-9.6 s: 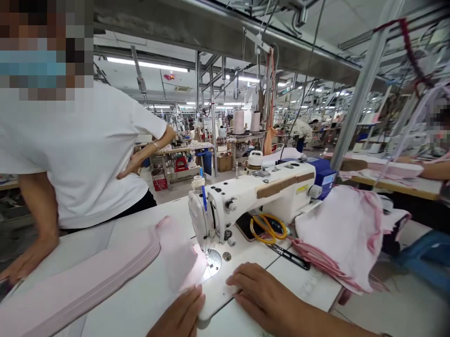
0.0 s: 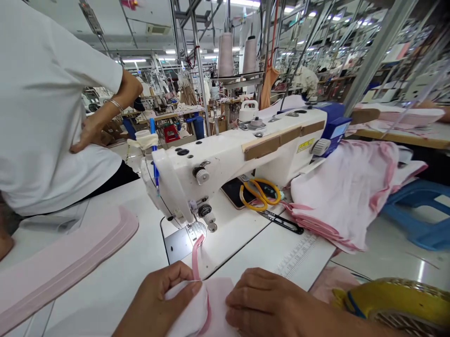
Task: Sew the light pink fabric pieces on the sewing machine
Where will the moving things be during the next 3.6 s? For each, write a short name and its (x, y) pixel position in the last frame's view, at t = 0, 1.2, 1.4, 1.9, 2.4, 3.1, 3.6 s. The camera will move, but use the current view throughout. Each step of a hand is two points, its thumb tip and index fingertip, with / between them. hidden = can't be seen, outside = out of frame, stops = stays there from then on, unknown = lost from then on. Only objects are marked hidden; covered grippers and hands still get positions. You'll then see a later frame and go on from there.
light pink fabric piece with darker pink trim: (200, 311) (124, 314) (107, 321) (138, 308) (157, 295) (171, 286) (175, 283)
right hand: outside/(230, 330) (140, 294)/(146, 296) (113, 327)/(143, 313) (160, 304)/(151, 298) (185, 306)/(185, 301) (192, 301)/(203, 295) (191, 300)/(202, 292)

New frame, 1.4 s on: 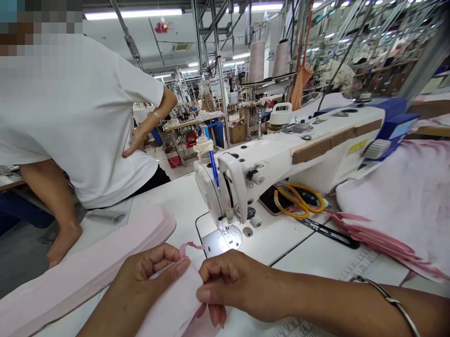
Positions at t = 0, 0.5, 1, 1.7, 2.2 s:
light pink fabric piece with darker pink trim: (176, 305) (197, 299) (208, 291) (216, 284) (218, 282)
left hand: (191, 259)/(185, 273) (210, 256)/(204, 270) (219, 256)/(212, 274) (221, 258)/(218, 276) (221, 258)/(219, 271)
right hand: (189, 311)/(202, 305) (217, 299)/(207, 292) (236, 306)/(234, 302) (238, 304)/(248, 299) (237, 302)/(247, 297)

